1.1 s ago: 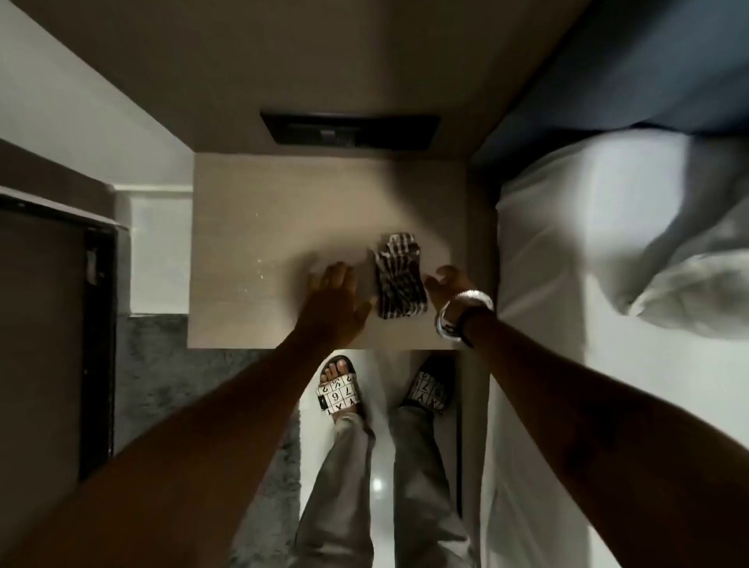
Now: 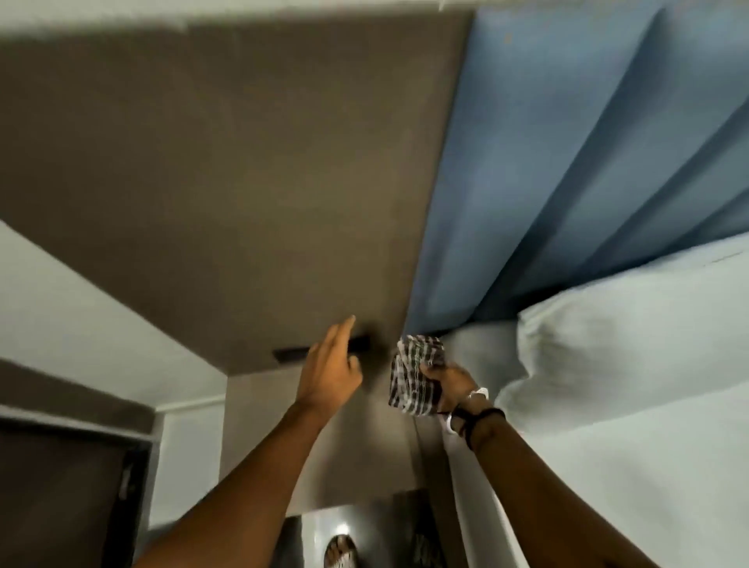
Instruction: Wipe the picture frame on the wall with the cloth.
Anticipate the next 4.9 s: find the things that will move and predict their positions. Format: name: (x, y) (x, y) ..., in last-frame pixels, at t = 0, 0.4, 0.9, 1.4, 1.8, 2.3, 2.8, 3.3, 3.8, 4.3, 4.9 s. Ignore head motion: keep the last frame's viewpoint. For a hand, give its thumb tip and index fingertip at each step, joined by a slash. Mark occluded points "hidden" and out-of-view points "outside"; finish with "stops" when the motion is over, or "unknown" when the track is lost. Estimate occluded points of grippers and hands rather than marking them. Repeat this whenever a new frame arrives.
dark checkered cloth: (415, 374) outside hidden hidden hidden hidden hidden hidden hidden hidden hidden
left hand: (348, 356)/(349, 314) outside unknown
right hand: (419, 371)/(416, 364) outside unknown

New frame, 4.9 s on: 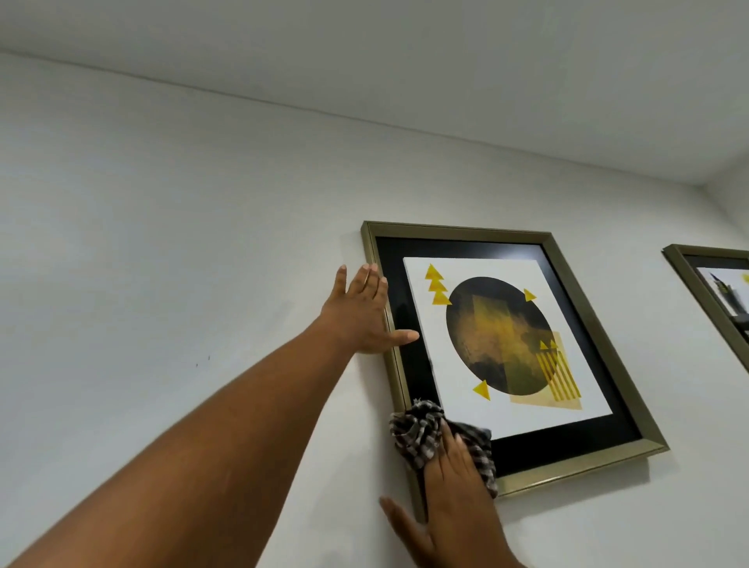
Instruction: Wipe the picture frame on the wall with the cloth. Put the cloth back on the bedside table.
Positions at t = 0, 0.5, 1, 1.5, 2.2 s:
dark checkered cloth: (438, 440) (415, 302) (412, 388) hidden hidden
left hand: (415, 332)/(383, 272) (413, 305)/(382, 272) (367, 363)/(345, 355) unknown
right hand: (382, 496)/(403, 423) (369, 338)/(388, 303) (405, 407)/(397, 386) unknown

